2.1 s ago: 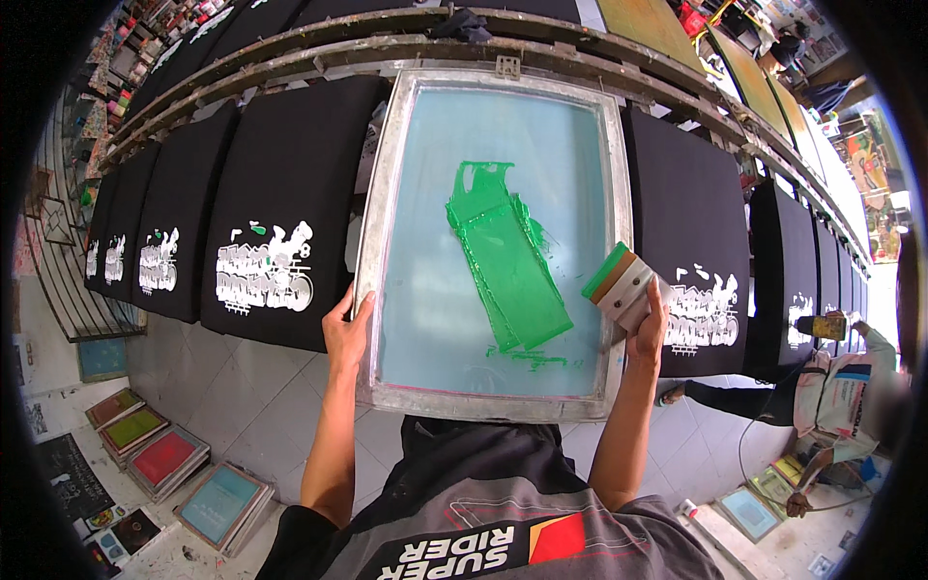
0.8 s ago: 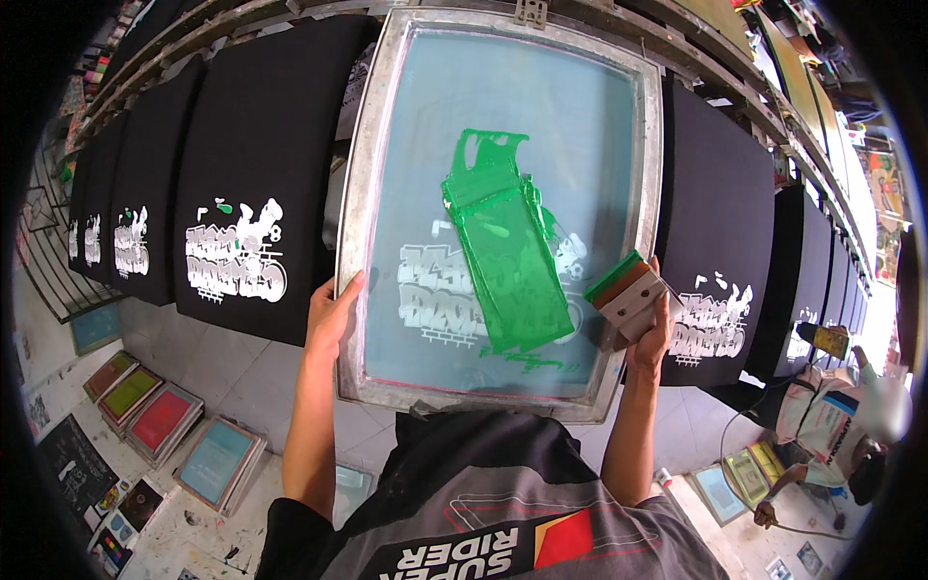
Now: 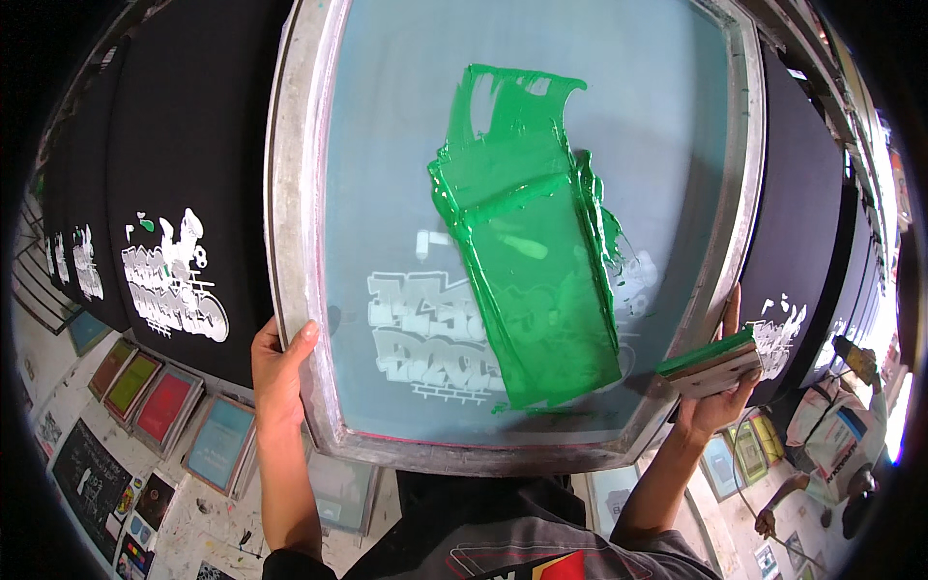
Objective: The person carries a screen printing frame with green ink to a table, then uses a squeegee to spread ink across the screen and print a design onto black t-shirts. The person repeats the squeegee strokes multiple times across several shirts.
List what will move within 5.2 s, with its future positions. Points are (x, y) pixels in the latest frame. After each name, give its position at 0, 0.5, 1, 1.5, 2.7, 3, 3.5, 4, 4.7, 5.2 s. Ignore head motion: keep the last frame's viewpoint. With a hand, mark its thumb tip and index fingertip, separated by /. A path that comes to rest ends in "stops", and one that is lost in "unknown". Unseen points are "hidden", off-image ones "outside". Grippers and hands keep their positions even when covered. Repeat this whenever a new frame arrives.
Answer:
aluminum screen printing frame with green ink: (525, 203) (517, 202) (514, 200) (518, 199) (521, 224) (517, 222) (531, 223) (524, 226) (527, 224) (523, 217)
metal-handled squeegee: (710, 365) (716, 375) (714, 371) (712, 362) (566, 145) (580, 298) (569, 279) (487, 263) (568, 389) (555, 348)
left hand: (315, 325)/(312, 314) (310, 331)/(309, 321) (305, 328)/(307, 320) (311, 323)/(310, 316) (328, 291)/(340, 285) (328, 291)/(339, 287) (332, 287)/(347, 278) (328, 286)/(341, 280) stops
right hand: (757, 374)/(741, 329) (758, 388)/(748, 353) (759, 386)/(750, 355) (759, 371)/(745, 328) (599, 162)/(584, 135) (606, 319)/(608, 301) (573, 303)/(593, 267) (534, 260)/(499, 251) (595, 407)/(575, 391) (570, 362)/(549, 344)

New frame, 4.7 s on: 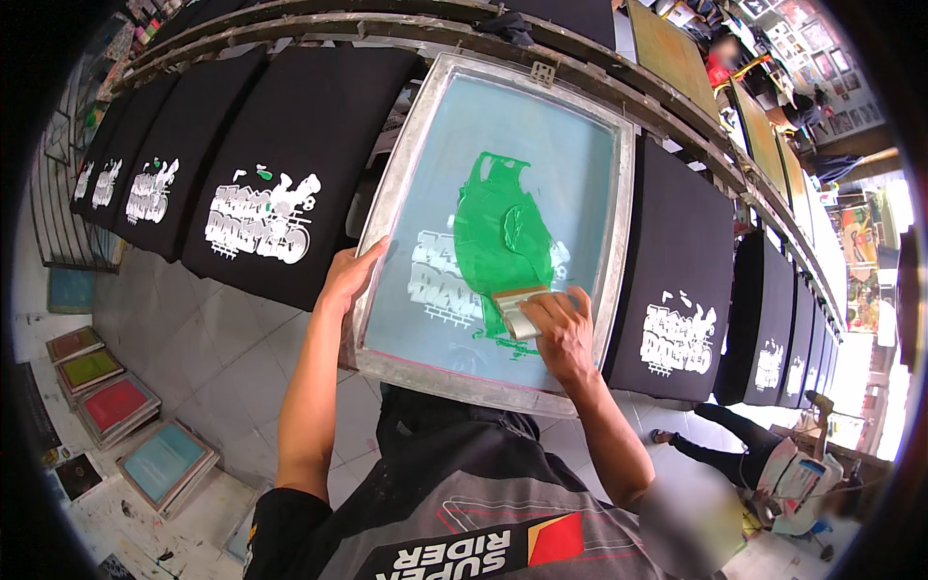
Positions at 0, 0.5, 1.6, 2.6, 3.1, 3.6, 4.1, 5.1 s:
aluminum screen printing frame with green ink: (500, 229) (498, 227) (505, 232) (573, 297) (659, 368) (672, 325) (683, 308) (682, 302)
metal-handled squeegee: (523, 310) (514, 295) (600, 295) (674, 382) (713, 427) (729, 364) (733, 345) (728, 339)
left hand: (390, 241)/(385, 258) (390, 245)/(384, 261) (367, 281)/(356, 281) (438, 337)/(428, 317) (569, 401)/(555, 384) (591, 371)/(573, 357) (600, 355)/(584, 340) (600, 345)/(584, 333)
right hand: (542, 327)/(528, 310) (524, 310)/(511, 289) (624, 290)/(618, 286) (698, 390)/(688, 374) (734, 434)/(728, 420) (747, 367)/(737, 354) (751, 345)/(739, 339) (745, 341)/(734, 334)

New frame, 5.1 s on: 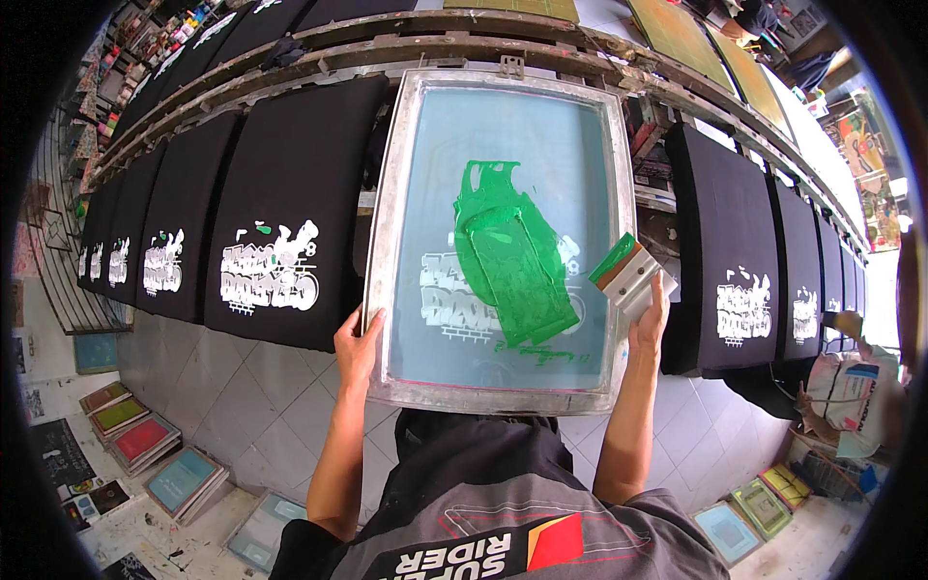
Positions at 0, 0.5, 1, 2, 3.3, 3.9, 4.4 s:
metal-handled squeegee: (631, 275) (631, 273) (640, 287) (646, 288) (648, 276) (624, 297) (603, 301)
left hand: (382, 312)/(374, 302) (389, 283)/(382, 282) (385, 285)/(384, 291) (386, 284)/(386, 292) (398, 268)/(386, 276) (395, 261)/(384, 265) (369, 255)/(358, 256)
right hand: (659, 272)/(645, 266) (659, 268)/(645, 256) (671, 282)/(655, 271) (677, 287)/(661, 275) (677, 279)/(665, 263) (647, 296)/(636, 293) (620, 300)/(610, 289)

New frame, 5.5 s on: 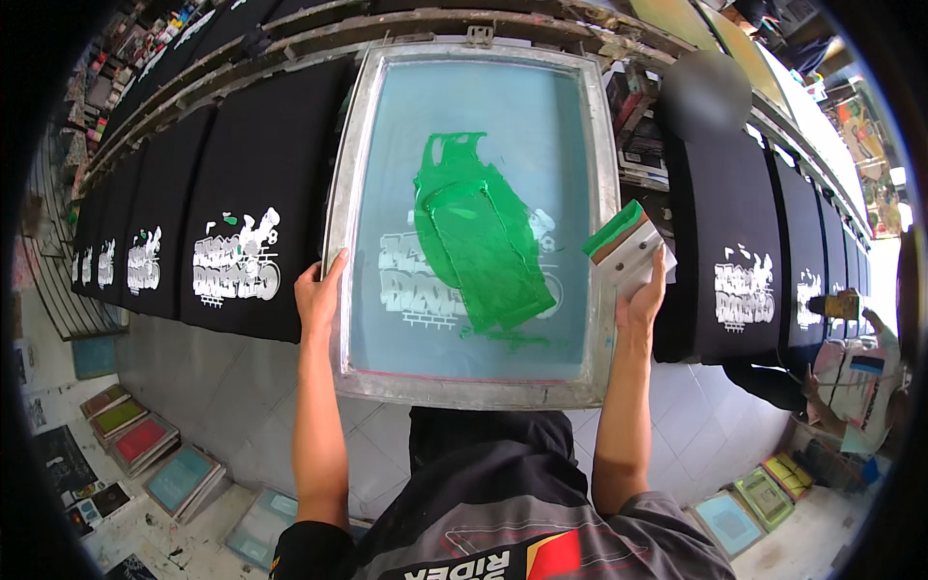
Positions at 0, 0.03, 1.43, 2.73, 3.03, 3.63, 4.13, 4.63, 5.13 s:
metal-handled squeegee: (628, 248) (628, 249) (638, 271) (519, 309) (534, 333) (468, 215) (495, 181) (602, 261) (611, 235)
left hand: (346, 251)/(340, 264) (346, 253)/(341, 265) (340, 260)/(337, 270) (349, 251)/(351, 269) (348, 251)/(350, 270) (350, 251)/(352, 271) (351, 246)/(350, 262) (338, 291)/(336, 301) (334, 279)/(332, 293)
right hand: (664, 249)/(644, 234) (663, 251)/(643, 236) (674, 259)/(654, 245) (536, 323)/(516, 304) (547, 346)/(530, 326) (493, 223)/(470, 208) (497, 192)/(510, 174) (626, 245)/(618, 245) (636, 224)/(620, 226)

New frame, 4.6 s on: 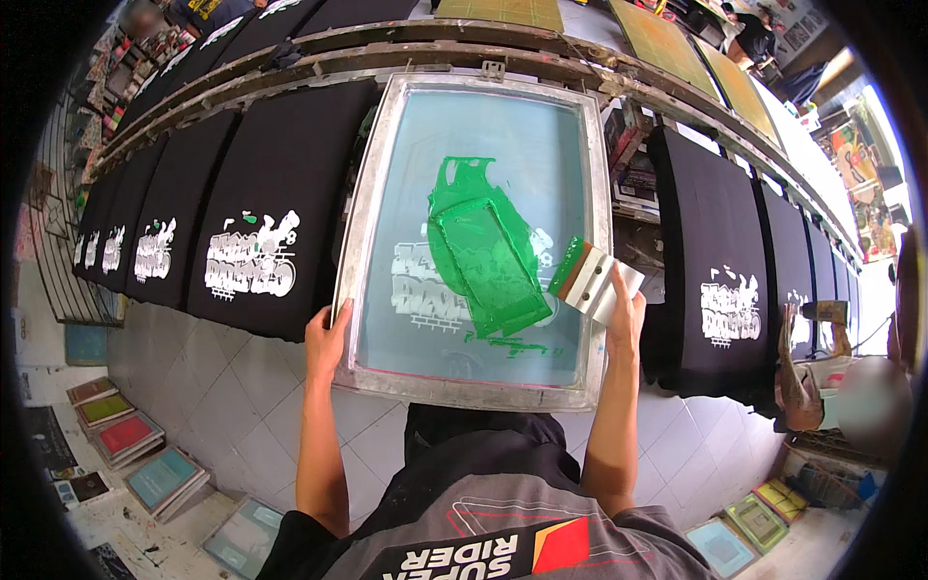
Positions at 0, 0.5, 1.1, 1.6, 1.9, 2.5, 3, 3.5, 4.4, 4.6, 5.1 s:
aluminum screen printing frame with green ink: (476, 235) (477, 234) (368, 303) (294, 410) (266, 429) (245, 427) (248, 433) (265, 428) (350, 432) (405, 434) (594, 391)
metal-handled squeegee: (594, 281) (602, 257) (461, 302) (319, 380) (291, 406) (260, 443) (266, 458) (292, 458) (449, 481) (520, 473) (674, 435)
left hand: (350, 299)/(346, 310) (349, 286)/(344, 302) (245, 432)/(261, 431) unknown
right hand: (616, 265)/(609, 267) (626, 245)/(611, 249) (479, 288)/(480, 266) (303, 381)/(316, 349) (276, 407)/(302, 357) (246, 454)/(274, 383) (250, 469)/(276, 395) (279, 467)/(305, 400) (466, 491)/(469, 424) (543, 479)/(542, 412) (698, 434)/(685, 407)

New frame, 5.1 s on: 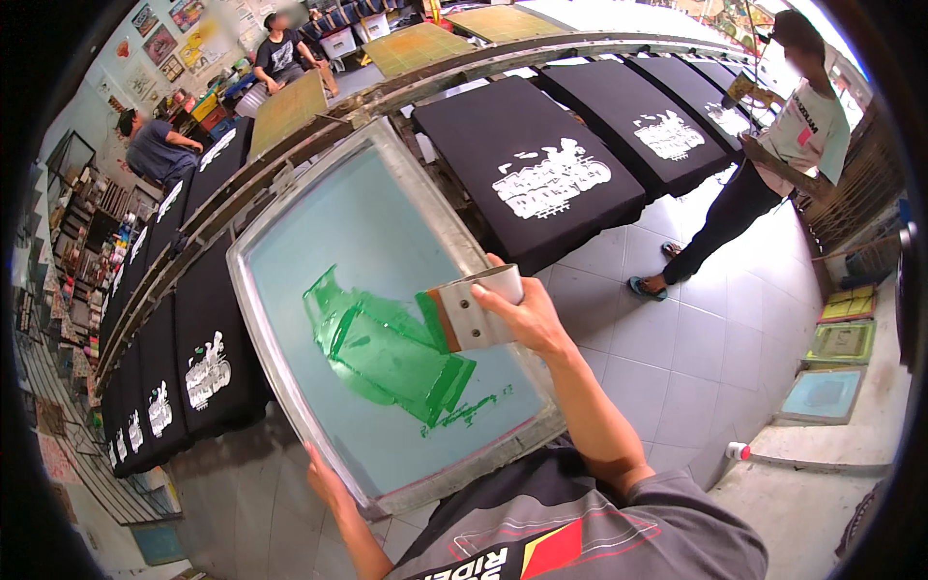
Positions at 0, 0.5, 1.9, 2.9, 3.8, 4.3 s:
aluminum screen printing frame with green ink: (389, 322) (508, 220) (530, 154) (522, 161) stops
metal-handled squeegee: (470, 310) (609, 230) (608, 138) (615, 150) (630, 150) (630, 150)
left hand: (306, 444)/(328, 444) (379, 297)/(382, 335) (466, 224)/(470, 253) (478, 224)/(476, 239) (466, 219)/(459, 233) (464, 221)/(460, 235)
right hand: (477, 291)/(479, 283) (623, 210)/(615, 211) (615, 121)/(610, 130) (625, 131)/(616, 137) (642, 128)/(625, 132) (641, 128)/(625, 133)

